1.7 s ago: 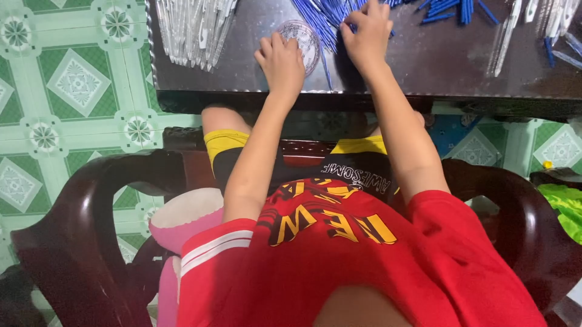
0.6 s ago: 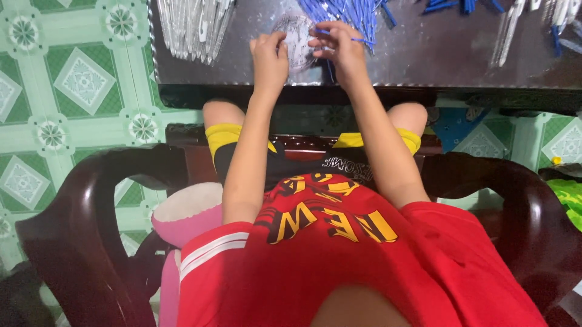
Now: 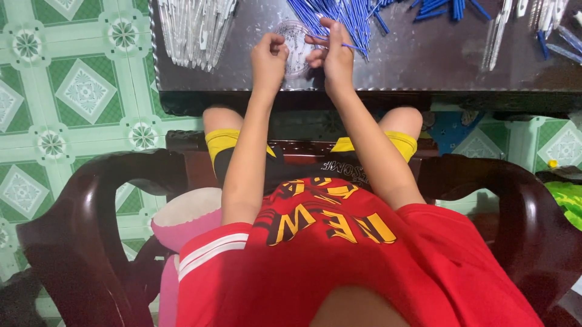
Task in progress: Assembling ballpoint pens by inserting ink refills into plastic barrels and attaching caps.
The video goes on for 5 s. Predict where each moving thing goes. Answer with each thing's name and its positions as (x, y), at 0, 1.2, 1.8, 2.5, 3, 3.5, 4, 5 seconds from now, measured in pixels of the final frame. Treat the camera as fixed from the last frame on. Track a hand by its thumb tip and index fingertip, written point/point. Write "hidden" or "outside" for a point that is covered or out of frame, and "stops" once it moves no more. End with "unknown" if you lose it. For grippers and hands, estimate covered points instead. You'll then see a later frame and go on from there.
thin blue ink refill: (344, 45) (318, 55) (327, 69) (334, 85) (333, 95) (341, 81) (343, 83) (330, 50)
left hand: (285, 47)/(285, 41) (287, 34)/(292, 47) (298, 41)/(290, 37) (301, 57)/(297, 53) (297, 62)/(299, 74) (299, 61)/(294, 80) (303, 67)/(306, 66) (296, 51)/(295, 54)
right hand: (337, 23)/(320, 21) (298, 38)/(295, 27) (303, 37)/(305, 30) (307, 59)/(312, 53) (303, 71)/(310, 63) (302, 73)/(309, 61) (309, 70)/(311, 63) (299, 49)/(300, 44)

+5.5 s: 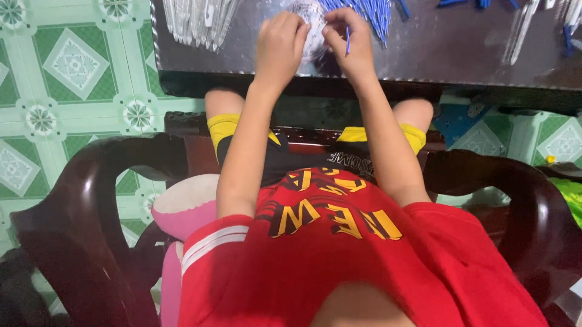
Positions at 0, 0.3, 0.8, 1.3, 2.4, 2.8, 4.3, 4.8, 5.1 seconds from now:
thin blue ink refill: (347, 40) (332, 55) (352, 48) (349, 44) (358, 38) (359, 46) (358, 51) (378, 56) (376, 37)
left hand: (307, 25)/(301, 31) (296, 31)/(300, 9) (302, 43)/(298, 42) (305, 41)/(303, 39) (316, 44)/(318, 39) (316, 58)/(319, 57) (326, 61)/(328, 51) (244, 18)/(237, 7) (253, 25)/(249, 19)
right hand: (325, 28)/(325, 19) (324, 47)/(322, 30) (343, 17)/(330, 5) (321, 42)/(320, 33) (334, 32)/(325, 36) (343, 38)/(328, 41) (328, 48)/(327, 58) (359, 46)/(350, 54) (351, 30)/(340, 37)

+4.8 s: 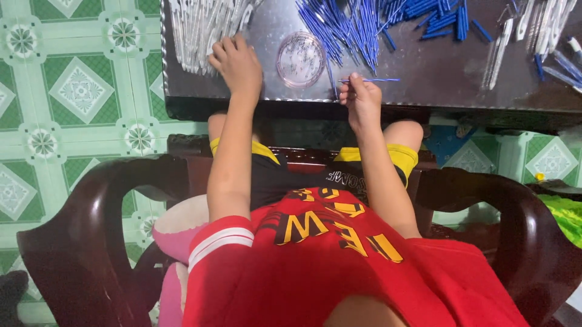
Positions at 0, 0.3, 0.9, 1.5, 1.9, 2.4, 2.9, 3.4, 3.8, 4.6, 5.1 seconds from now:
thin blue ink refill: (369, 80) (367, 64) (366, 57) (370, 70) (360, 94) (345, 111) (346, 105) (359, 102) (361, 96) (358, 122) (352, 128)
clear pen barrel with white clip: hidden (261, 38) (305, 78) (308, 90) (322, 115) (317, 131) (321, 128) (330, 122) (324, 120) (318, 140) (315, 144)
blue plastic pen cap tube: hidden hidden hidden hidden hidden hidden hidden hidden (425, 54) (430, 91) (424, 105)
left hand: (247, 47)/(240, 38) (255, 54)/(252, 49) (289, 89)/(290, 84) (296, 100)/(295, 94) (333, 115)/(337, 103) (326, 127)/(327, 130) (328, 123)/(329, 126) (339, 116)/(339, 119) (335, 115)/(331, 118) (326, 137)/(326, 137) (322, 141)/(321, 142)
right hand: (352, 71)/(344, 78) (344, 58)/(335, 64) (337, 55)/(326, 63) (338, 71)/(328, 77) (332, 97)/(335, 112) (420, 68)/(415, 76) unknown

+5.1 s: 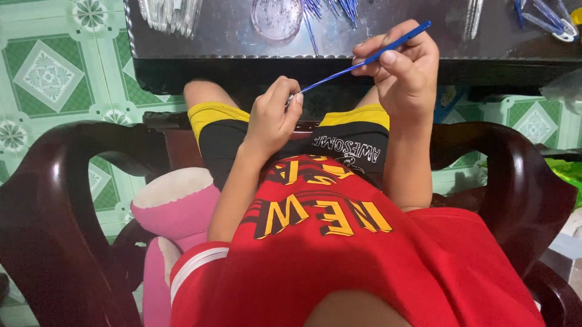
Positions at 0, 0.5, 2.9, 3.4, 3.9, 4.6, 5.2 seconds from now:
clear pen barrel with white clip: hidden hidden hidden outside outside (237, 23) (266, 28)
left hand: (298, 95)/(297, 97) (310, 98)/(308, 97) (229, 20)/(205, 1) (206, 16)/(188, 3) (198, 22)/(193, 13) (244, 44)/(251, 36) (263, 49)/(264, 32)
right hand: (381, 54)/(385, 41) (374, 50)/(397, 23) unknown

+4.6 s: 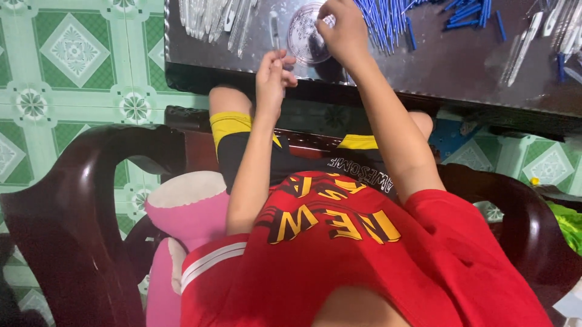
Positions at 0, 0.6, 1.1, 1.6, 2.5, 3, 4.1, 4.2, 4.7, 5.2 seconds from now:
clear pen barrel with white clip: (275, 36) (305, 50) (306, 104) (309, 117) (332, 88) (327, 93) (318, 94) (317, 94) (319, 98) (316, 101)
thin blue ink refill: hidden hidden hidden hidden (366, 53) (362, 65) (349, 70) (348, 70) (350, 74) (348, 76)
left hand: (278, 58)/(287, 50) (298, 68)/(302, 51) (321, 67)/(325, 61) (320, 76)/(323, 75) (344, 80)/(347, 77) (339, 87)/(341, 86) (329, 87)/(331, 88) (328, 88)/(330, 89) (332, 91)/(333, 94) (329, 94)/(331, 96)
right hand: (320, 19)/(321, 18) (319, 10)/(320, 10) (320, 64)/(321, 70) (383, 34)/(388, 33) (354, 64)/(358, 69) (342, 82)/(346, 83) (450, 36)/(452, 16) (452, 35)/(448, 18) (427, 29)/(446, 13) (428, 37)/(438, 29)

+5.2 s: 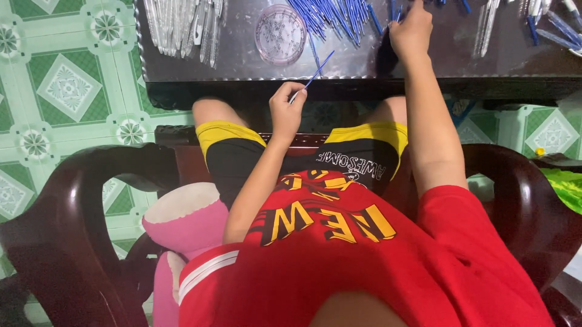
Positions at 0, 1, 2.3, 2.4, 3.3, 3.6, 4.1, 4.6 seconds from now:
clear pen barrel with white clip: (293, 98) (303, 104) (278, 115) (279, 115) (310, 95) (311, 113) (314, 112) (319, 120)
thin blue ink refill: (319, 69) (341, 78) (336, 87) (334, 88) (317, 108) (311, 115) (313, 115) (318, 123)
blue plastic pen cap tube: (398, 15) (373, 62) (364, 78) (358, 78) (337, 61) (335, 59) (335, 60) (342, 67)
left hand: (304, 89)/(307, 91) (318, 93)/(322, 94) (315, 94)/(319, 96) (318, 95)/(321, 95) (317, 85)/(326, 75) (323, 93)/(325, 67) (322, 92)/(326, 66) (328, 97)/(333, 70)
right hand: (396, 21)/(405, 12) (381, 65)/(366, 57) (373, 73)/(368, 77) (366, 75)/(366, 81) (325, 73)/(329, 72) (331, 64)/(332, 50) (336, 64)/(340, 53) (348, 71)/(346, 63)

